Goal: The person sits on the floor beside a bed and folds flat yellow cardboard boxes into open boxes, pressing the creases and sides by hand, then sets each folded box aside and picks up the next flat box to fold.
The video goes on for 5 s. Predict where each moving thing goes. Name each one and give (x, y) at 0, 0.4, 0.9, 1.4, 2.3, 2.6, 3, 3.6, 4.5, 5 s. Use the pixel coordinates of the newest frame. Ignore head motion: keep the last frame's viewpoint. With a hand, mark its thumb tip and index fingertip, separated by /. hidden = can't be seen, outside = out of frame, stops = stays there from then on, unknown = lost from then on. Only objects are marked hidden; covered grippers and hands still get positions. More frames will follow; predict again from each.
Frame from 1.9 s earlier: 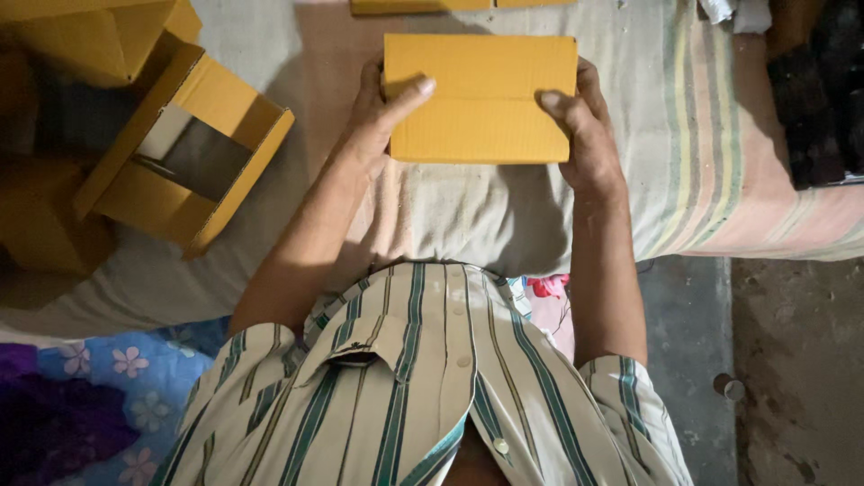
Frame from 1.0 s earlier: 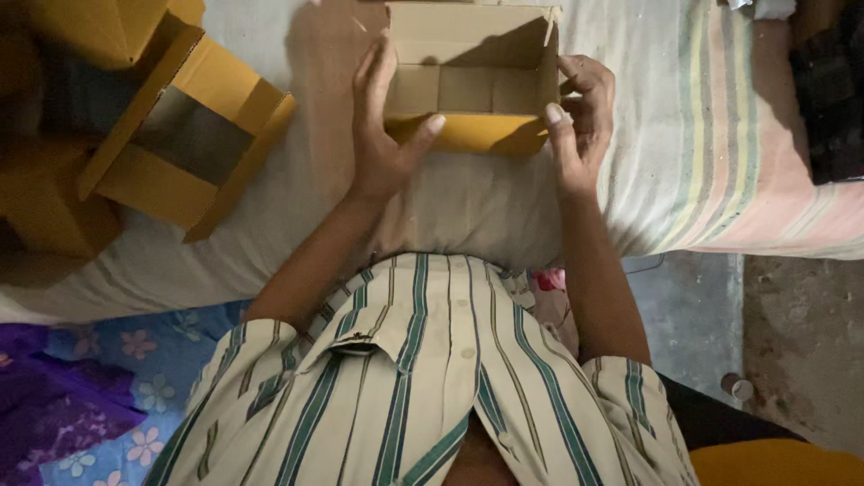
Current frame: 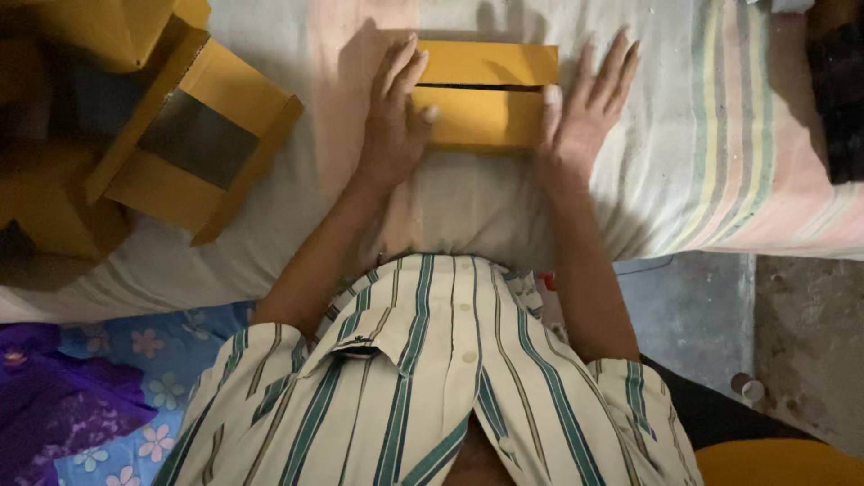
left hand: (440, 107)/(422, 50) (399, 93)/(380, 39) (410, 96)/(392, 47) (431, 100)/(396, 50) (469, 124)/(469, 50) (453, 149)/(465, 80) (476, 152)/(465, 77) (469, 163)/(463, 82) (455, 43)/(426, 28) (443, 101)/(399, 44)
right hand: (548, 85)/(589, 40) (397, 76)/(417, 17) (454, 67)/(490, 21) (518, 62)/(550, 22) (492, 107)/(526, 47) (452, 162)/(485, 62) (493, 140)/(511, 66) (473, 155)/(507, 67) (505, 44)/(520, 44) (545, 80)/(581, 50)

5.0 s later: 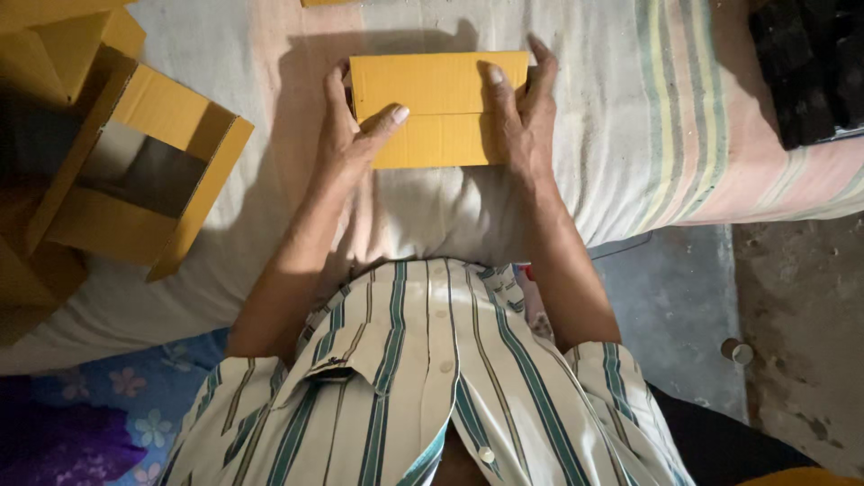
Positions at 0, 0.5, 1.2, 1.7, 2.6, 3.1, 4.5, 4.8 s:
yellow cardboard box: (440, 111) (427, 115) (425, 119) (434, 117) (432, 119) (429, 119) (442, 117) (442, 118)
left hand: (399, 106)/(348, 53) (398, 192)/(390, 121) (380, 139)/(385, 112) (420, 79)/(413, 76) (418, 74)/(405, 77) (400, 72)/(385, 72) (397, 92)/(365, 45) (407, 97)/(382, 50)
right hand: (496, 75)/(530, 42) (482, 147)/(492, 131) (436, 57)/(452, 68) (431, 75)/(443, 67) (428, 69)/(443, 68) (423, 79)/(434, 73) (487, 84)/(516, 37) (477, 92)/(501, 42)

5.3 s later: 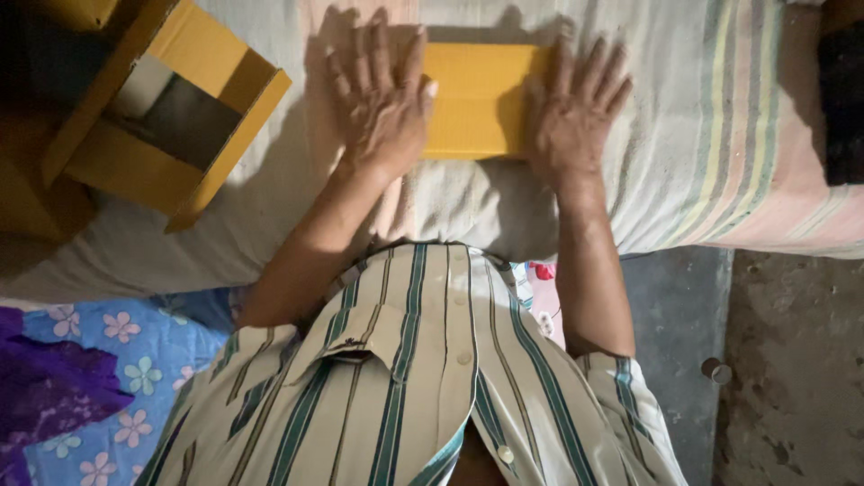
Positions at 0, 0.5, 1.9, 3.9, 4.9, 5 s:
yellow cardboard box: (479, 100) (482, 99) (486, 83) stops
left hand: (436, 84)/(420, 28) (453, 154)/(457, 90) (456, 156)/(462, 75) unknown
right hand: (525, 88)/(564, 33) (455, 158)/(480, 86) (477, 140)/(498, 72) (533, 53)/(555, 21) (470, 142)/(530, 46) (468, 145)/(517, 54)

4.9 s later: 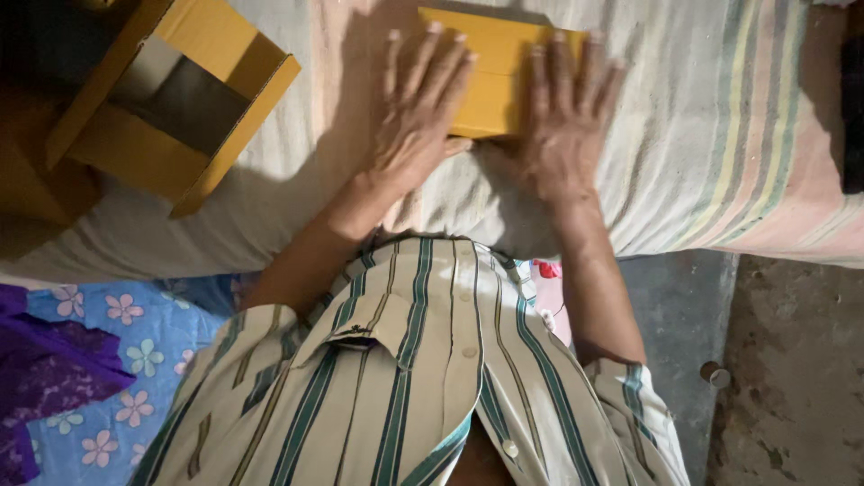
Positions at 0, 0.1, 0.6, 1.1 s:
left hand: (466, 151)/(463, 51) (467, 149)/(465, 51) (439, 49)/(424, 39) (445, 73)/(414, 23)
right hand: (480, 136)/(545, 40) (478, 140)/(531, 47) (556, 72)/(590, 46) (553, 77)/(581, 49)

